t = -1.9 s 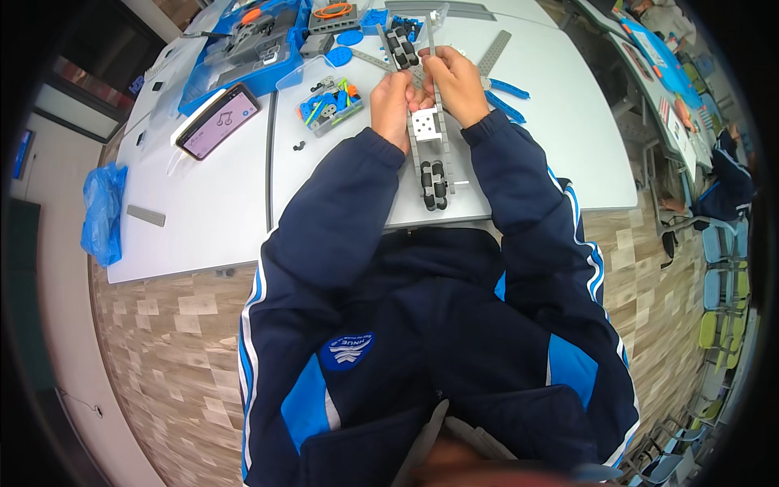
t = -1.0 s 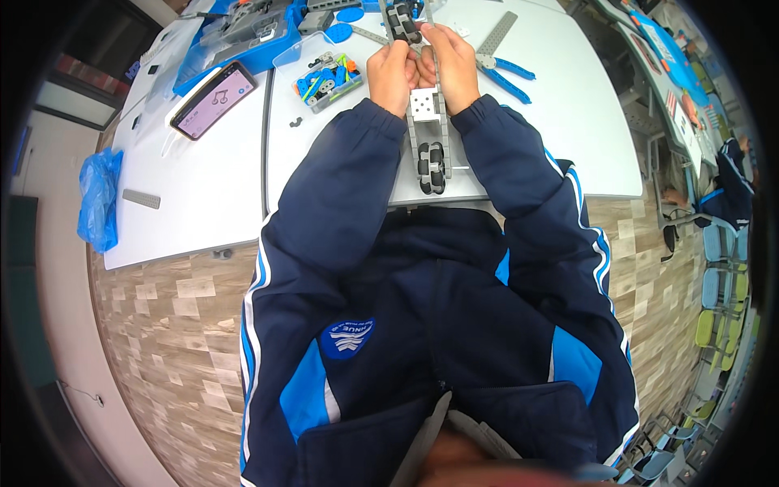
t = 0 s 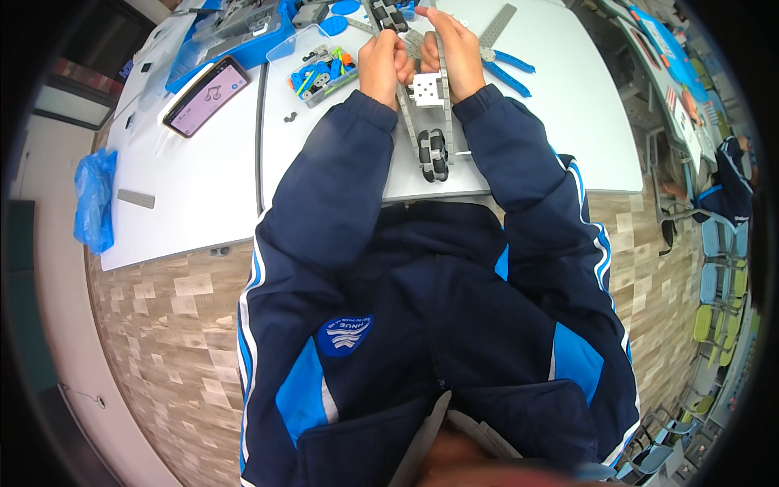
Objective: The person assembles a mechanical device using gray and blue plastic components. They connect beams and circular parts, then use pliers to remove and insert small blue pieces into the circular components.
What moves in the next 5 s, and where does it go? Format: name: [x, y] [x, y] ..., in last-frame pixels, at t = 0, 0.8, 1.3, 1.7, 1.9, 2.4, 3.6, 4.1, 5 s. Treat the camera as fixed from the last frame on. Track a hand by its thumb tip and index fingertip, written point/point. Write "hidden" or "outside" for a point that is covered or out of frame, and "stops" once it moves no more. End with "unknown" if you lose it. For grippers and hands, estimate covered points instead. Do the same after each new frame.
gray beam with white connector block: [443, 75] [450, 76] [460, 88] [555, 69] [560, 64] [551, 65] [575, 99] [569, 100] [579, 99]
long gray beam with axles: [402, 91] [408, 90] [387, 101] [385, 91] [393, 63] [458, 69] [433, 71] stops
black and gray omni wheel: [387, 15] [413, 15] [399, 32] [406, 15] outside [495, 46] [463, 36] stops
black and gray omni wheel: [432, 155] [430, 158] [407, 187] [398, 177] [401, 139] [423, 146] [419, 129] stops
left hand: [395, 35]/[402, 47] [428, 49]/[423, 46] [384, 78]/[401, 64] [384, 63]/[406, 66] [396, 24]/[418, 18] [479, 71]/[465, 59] [516, 179]/[517, 175] [313, 22]/[307, 20] [291, 102]/[285, 94]
right hand: [428, 15]/[413, 17] [441, 79]/[432, 66] [457, 86]/[438, 78] [557, 65]/[539, 67] [564, 65]/[562, 63] [535, 92]/[550, 68] [571, 90]/[585, 94] [564, 93]/[577, 94] [577, 93]/[592, 96]

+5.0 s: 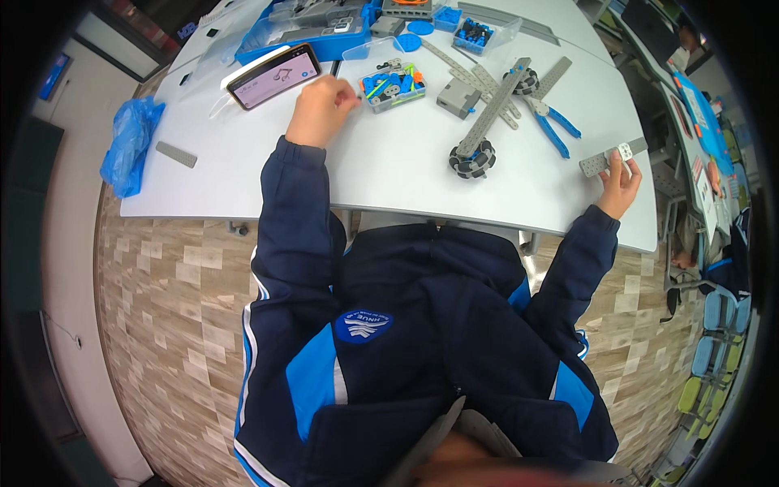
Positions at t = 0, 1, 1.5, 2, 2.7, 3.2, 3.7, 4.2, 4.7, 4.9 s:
gray beam with white connector block: [613, 157] [605, 151] [585, 140] [427, 146] [363, 264] [377, 255] [413, 175] [409, 181] stops
left hand: [356, 103]/[352, 94] [438, 87]/[434, 57] [444, 67]/[452, 29] [449, 152]/[477, 167] [358, 252]/[391, 261] [388, 244]/[419, 267] [398, 129]/[424, 159] [405, 133]/[408, 159] [398, 137]/[407, 173] [399, 137]/[408, 174]
right hand: [614, 151]/[625, 156] [604, 148]/[616, 145] [583, 144]/[602, 136] [454, 251]/[482, 178] [392, 300]/[414, 269] [421, 304]/[451, 293] [443, 245]/[464, 214] [440, 227]/[462, 212] [431, 215]/[454, 200] [434, 214]/[454, 203]

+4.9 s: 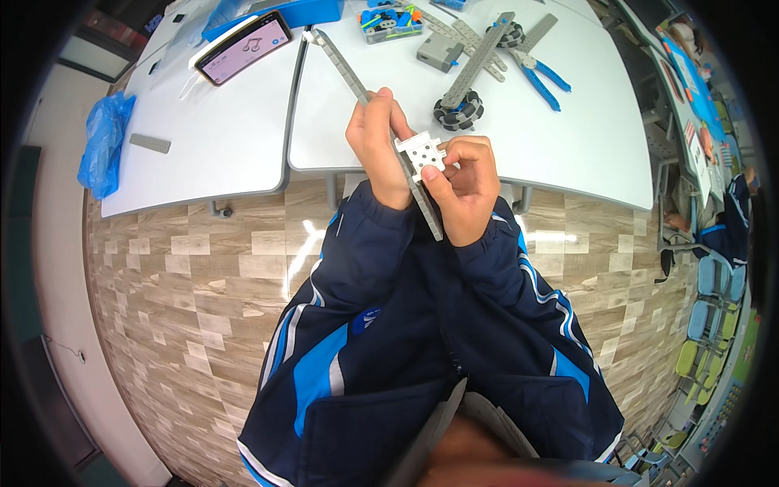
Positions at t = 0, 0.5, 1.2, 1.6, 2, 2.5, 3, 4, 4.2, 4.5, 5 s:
gray beam with white connector block: [389, 136] [383, 128] [404, 139] [406, 134] [364, 165] [389, 141] [388, 162] [419, 188] [434, 191] [437, 146] [443, 160]
left hand: [378, 91]/[390, 129] [383, 90]/[396, 114] [412, 96]/[438, 128] [414, 83]/[426, 117] [306, 107]/[337, 137] [410, 172]/[420, 136] [412, 184]/[425, 154] [436, 195]/[441, 160] [432, 176]/[449, 173] [449, 171]/[447, 143] [458, 173]/[447, 157]
right hand: [421, 169]/[441, 156] [411, 180]/[432, 150] [415, 192]/[412, 167] [422, 174]/[411, 168] [410, 195]/[422, 170] [433, 182]/[450, 154] [438, 196]/[453, 166] [454, 192]/[448, 158] [465, 186]/[456, 157] [478, 167]/[482, 129] [469, 166]/[471, 149]

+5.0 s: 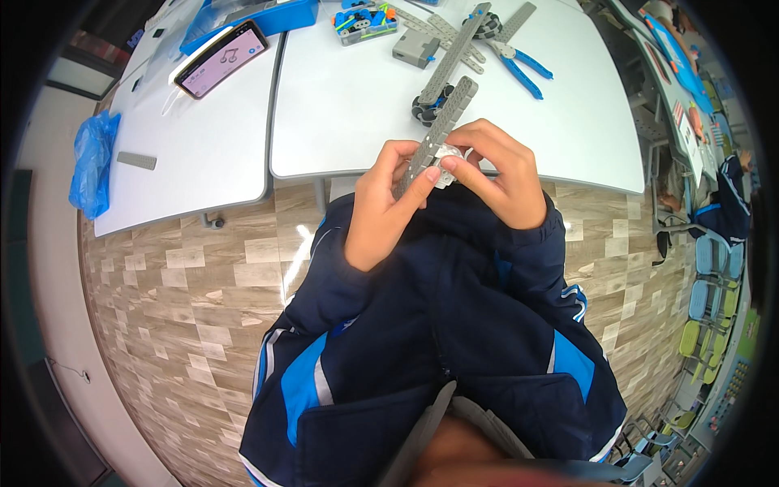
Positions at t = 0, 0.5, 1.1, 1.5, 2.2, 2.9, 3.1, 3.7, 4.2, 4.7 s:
gray beam with white connector block: [424, 158] [427, 172] [411, 154] [412, 201] [421, 240] [569, 104] [556, 119] [558, 109] stops
long gray beam with axles: [454, 54] [454, 54] [454, 54] [454, 54] [454, 54] [454, 54] [463, 40] [441, 84] [429, 195] [439, 195]
black and gray omni wheel: [486, 24] [486, 24] [486, 24] [486, 24] [486, 24] [486, 24] [488, 22] [502, 41] [458, 123] [485, 143]
black and gray omni wheel: [435, 105] [435, 105] [435, 105] [435, 105] [435, 105] [435, 105] [439, 102] [389, 169] [429, 292] [432, 302]
left hand: [439, 170]/[428, 154] [436, 188]/[424, 170] [423, 160]/[438, 140] [441, 165]/[456, 183] [434, 220]/[426, 226] [450, 129]/[425, 83] [450, 118]/[443, 68] [408, 174]/[387, 126] [439, 241]/[455, 255] [446, 260]/[426, 274]
right hand: [451, 163]/[451, 145] [446, 187]/[453, 163] [412, 215]/[416, 170] [412, 247]/[411, 235] [439, 284]/[448, 261] [595, 77]/[596, 105] [572, 86]/[582, 113] [510, 43]/[523, 19] [427, 136]/[456, 88] [454, 161]/[476, 101]

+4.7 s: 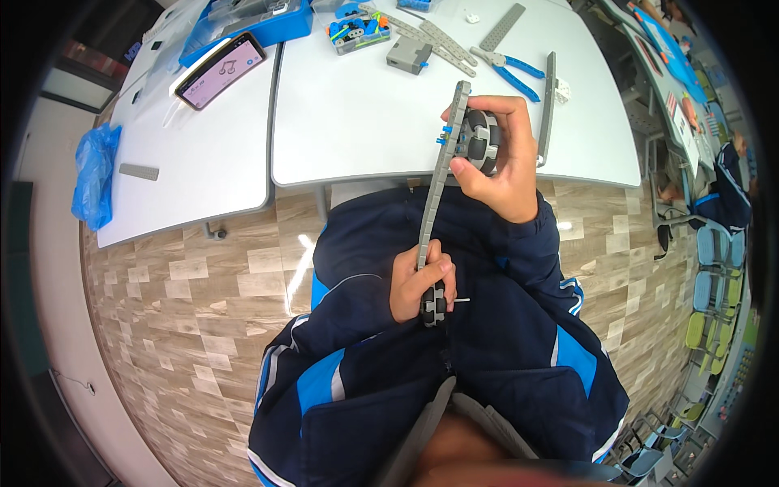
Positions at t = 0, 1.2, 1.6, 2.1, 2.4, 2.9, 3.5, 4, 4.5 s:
long gray beam with axles: [436, 195] [435, 226] [447, 247] [448, 238] [439, 236] [414, 231] [369, 158] [368, 115] [318, 121]
black and gray omni wheel: [478, 142] [424, 175] [440, 201] [473, 198] [464, 186] [460, 105] stops
black and gray omni wheel: [435, 302] [466, 262] [487, 287] [484, 287] [477, 288] [456, 288] [430, 225] [423, 197] [432, 207]
left hand: [446, 260]/[428, 275] [377, 140]/[433, 123] [403, 166]/[425, 163] [422, 169]/[437, 175] [414, 166]/[428, 178] [371, 148]/[394, 164] [298, 65]/[329, 76] [363, 93]/[382, 92] [338, 123]/[370, 136]
right hand: [450, 161]/[468, 103] [396, 197]/[416, 139] [422, 225]/[428, 172] [457, 226]/[453, 174] [461, 216]/[448, 168] [464, 106]/[467, 82] [444, 245]/[428, 197] [403, 224]/[410, 174] [412, 225]/[416, 180]

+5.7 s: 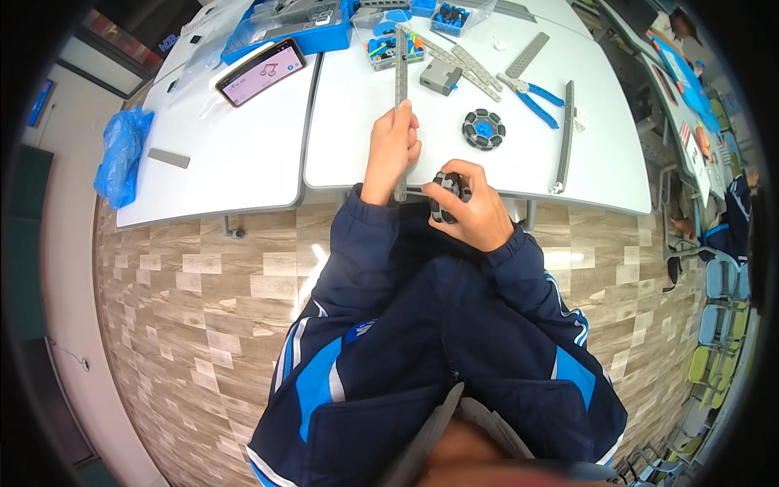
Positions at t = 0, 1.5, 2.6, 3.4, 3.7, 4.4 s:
long gray beam with axles: [400, 110] [331, 123] [331, 123] hidden hidden hidden
black and gray omni wheel: [449, 197] [479, 133] [479, 133] hidden hidden hidden
left hand: [406, 102]/[416, 126] [297, 153]/[284, 142] [371, 281]/[368, 279] [248, 336]/[245, 343] [246, 340]/[240, 342] [274, 327]/[277, 330]
right hand: [440, 211]/[429, 185] [375, 193]/[352, 155] [380, 175]/[363, 142] [265, 181]/[229, 170] [270, 166]/[235, 158] [248, 192]/[213, 184]

